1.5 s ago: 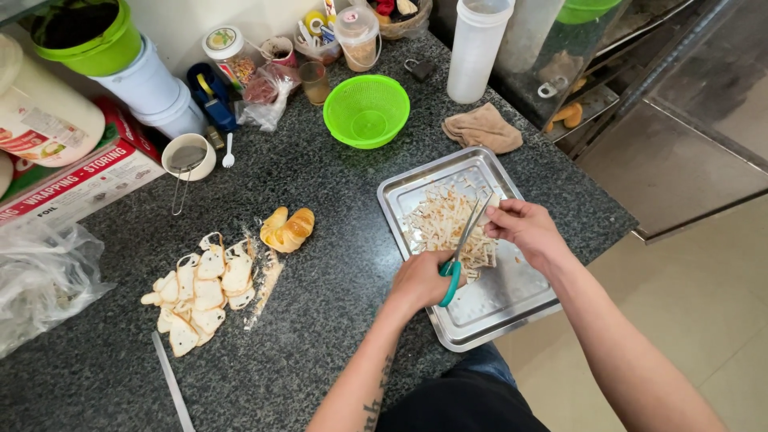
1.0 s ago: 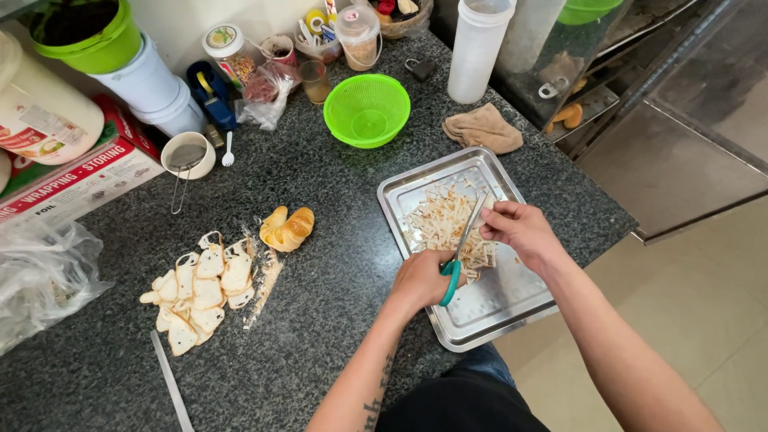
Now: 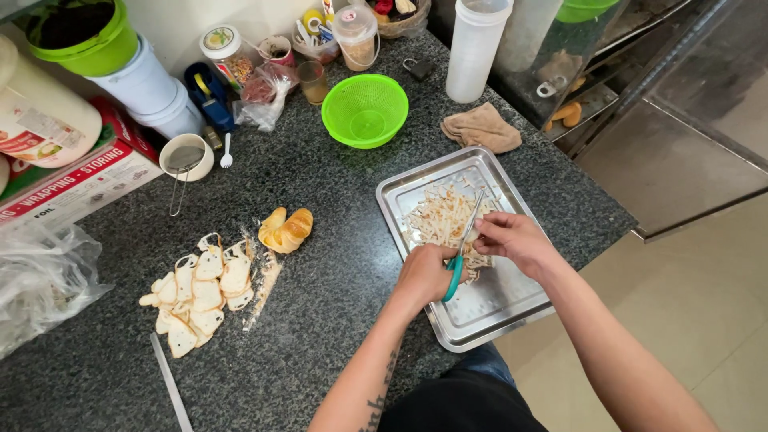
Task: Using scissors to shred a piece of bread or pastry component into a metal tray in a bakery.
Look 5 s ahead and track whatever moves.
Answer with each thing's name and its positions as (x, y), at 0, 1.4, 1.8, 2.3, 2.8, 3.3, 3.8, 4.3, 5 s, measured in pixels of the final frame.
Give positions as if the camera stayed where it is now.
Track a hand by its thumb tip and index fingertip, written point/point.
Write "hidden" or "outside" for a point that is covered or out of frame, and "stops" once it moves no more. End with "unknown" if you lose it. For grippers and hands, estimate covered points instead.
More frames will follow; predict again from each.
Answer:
right hand: (476, 222)/(477, 224) (483, 216)/(484, 217) (475, 222)/(476, 223) (478, 220)/(481, 223) (485, 211)/(487, 212) (483, 212)/(483, 215) (473, 221)/(475, 224) (474, 225)/(476, 228) (484, 209)/(483, 212)

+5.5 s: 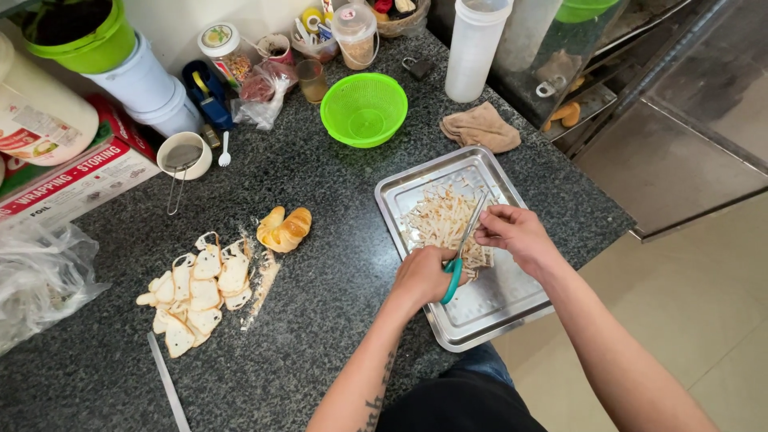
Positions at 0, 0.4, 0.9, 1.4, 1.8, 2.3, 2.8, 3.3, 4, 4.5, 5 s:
left hand: (467, 274)/(457, 276) (470, 269)/(459, 274) (464, 274)/(455, 273) (469, 277)/(461, 275) (469, 277)/(458, 278) (468, 271)/(461, 267) (467, 273)/(460, 258) (468, 276)/(461, 272) (468, 272)/(462, 268) (463, 273)/(457, 265) (472, 278)/(464, 261)

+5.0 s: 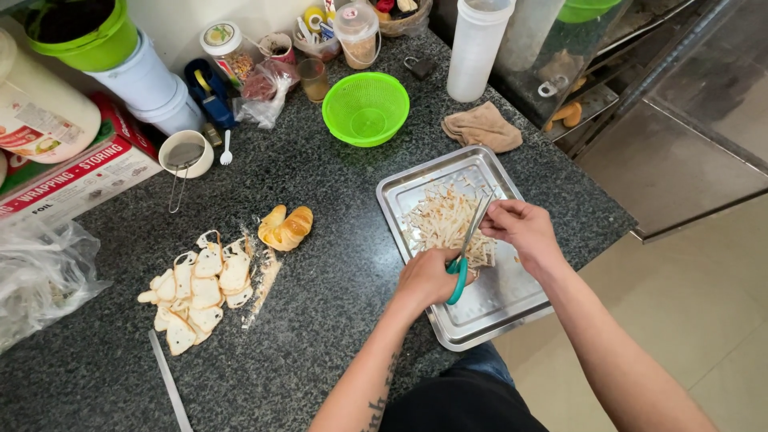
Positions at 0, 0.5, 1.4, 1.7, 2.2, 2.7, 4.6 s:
teal-handled scissors: (463, 252) (463, 253) (457, 250) (461, 252) (461, 253) (467, 260) (525, 278)
left hand: (473, 278)/(465, 261) (470, 277)/(465, 272) (463, 273)/(458, 268) (470, 274)/(463, 270) (468, 276)/(459, 276) (470, 281)/(465, 281) unknown
right hand: (489, 208)/(488, 207) (488, 211)/(487, 211) (485, 216)/(485, 215) (485, 211)/(486, 209) (487, 213)/(486, 212) (487, 222)/(487, 222) (515, 198)/(509, 202)

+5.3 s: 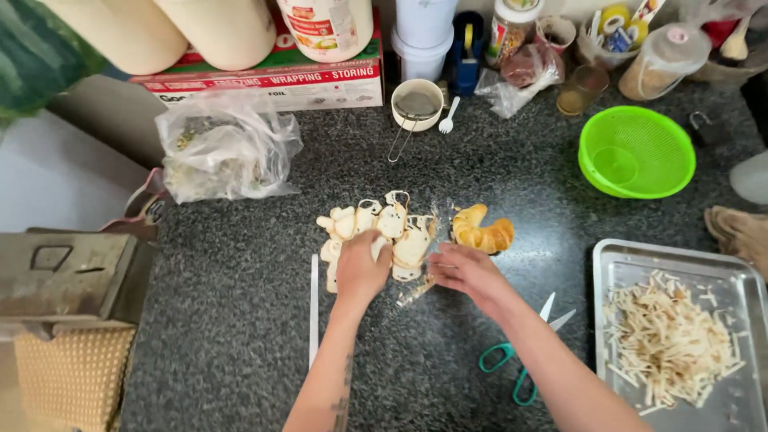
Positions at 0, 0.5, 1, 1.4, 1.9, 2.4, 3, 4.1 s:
teal-handled scissors: (532, 340) (532, 340) (532, 340) (465, 267) (405, 257) (401, 255) (517, 233) (559, 242)
stack of bread slices: (377, 247) (399, 231) (428, 225) (520, 229) (538, 240) (548, 236) (605, 243) (582, 259)
left hand: (390, 250)/(380, 238) (399, 220)/(376, 206) (421, 230)/(415, 227) (439, 283)/(436, 277) (368, 285)/(372, 260) (358, 290)/(366, 262) (474, 275)/(462, 263) (516, 282)/(508, 271)
right hand: (443, 250)/(441, 248) (423, 239)/(422, 233) (440, 233)/(445, 230) (517, 226)/(516, 224) (524, 234)/(520, 230) (540, 235)/(534, 230) (590, 232)/(588, 235) (546, 244)/(549, 246)

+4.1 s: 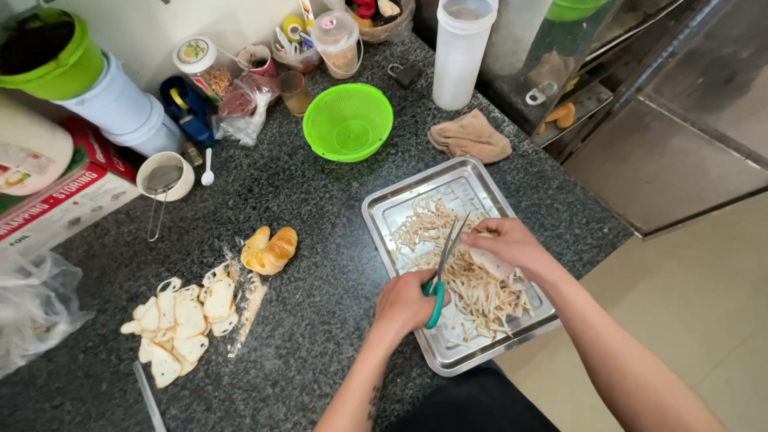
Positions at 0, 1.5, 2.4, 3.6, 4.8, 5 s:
right hand: (464, 242)/(470, 240) (469, 240)/(471, 235) (458, 255)/(458, 252) (463, 249)/(465, 247) (467, 249)/(469, 238) (465, 245)/(470, 239)

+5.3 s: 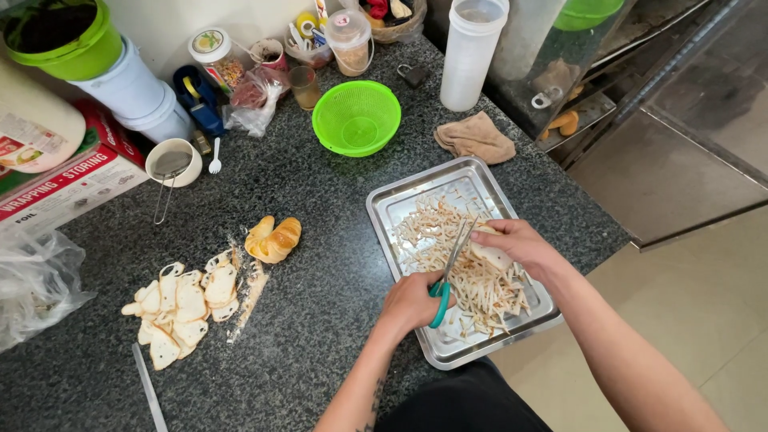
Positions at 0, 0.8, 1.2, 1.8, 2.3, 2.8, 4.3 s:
left hand: (458, 300)/(446, 279) (454, 297)/(448, 294) (453, 299)/(448, 295) (449, 300)/(443, 297) (455, 303)/(444, 285) (452, 303)/(445, 299) (454, 302)/(444, 282)
right hand: (472, 238)/(477, 237) (463, 246)/(469, 244) (461, 248)/(467, 248) (459, 251)/(464, 250) (467, 244)/(471, 241) (467, 248)/(470, 245) (467, 239)/(470, 239)

